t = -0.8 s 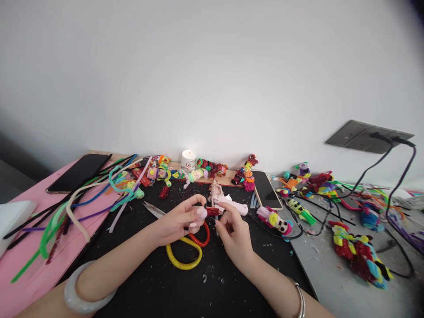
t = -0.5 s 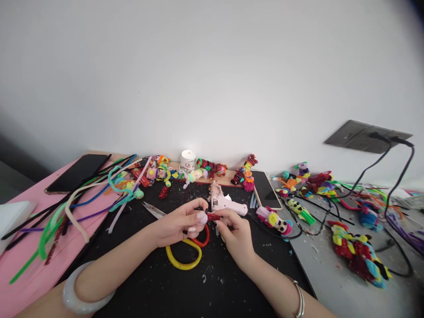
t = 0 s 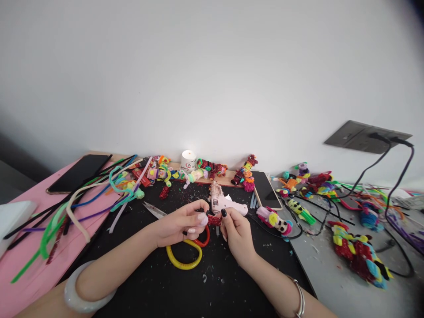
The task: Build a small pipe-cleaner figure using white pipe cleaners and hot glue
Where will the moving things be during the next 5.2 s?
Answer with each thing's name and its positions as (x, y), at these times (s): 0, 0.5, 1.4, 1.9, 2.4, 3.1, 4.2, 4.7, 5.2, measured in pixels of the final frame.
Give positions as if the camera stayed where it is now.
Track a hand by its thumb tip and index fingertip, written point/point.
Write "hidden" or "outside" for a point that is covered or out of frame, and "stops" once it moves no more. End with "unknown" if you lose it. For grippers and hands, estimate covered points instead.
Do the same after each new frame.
red and white pipe-cleaner figure: (209, 219) (207, 214) (214, 217) (210, 217) (209, 214) (207, 211) (209, 213) (200, 201) (195, 194)
pale pink hot glue gun: (223, 201) (223, 201) (223, 201) (223, 201) (223, 201) (223, 201) (223, 201) (222, 200) (232, 199)
left hand: (206, 216)/(205, 214) (201, 211)/(202, 206) (215, 226)/(210, 212) (211, 227)/(217, 208) (209, 228)/(213, 213) (208, 224)/(204, 211) (209, 223)/(206, 216) (196, 200)/(194, 194) (191, 189)/(192, 186)
right hand: (223, 211)/(218, 223) (231, 207)/(225, 216) (213, 225)/(211, 232) (215, 221)/(209, 224) (213, 218)/(209, 224) (216, 218)/(212, 222) (237, 199)/(234, 202) (230, 210)/(227, 197) (226, 208)/(225, 195)

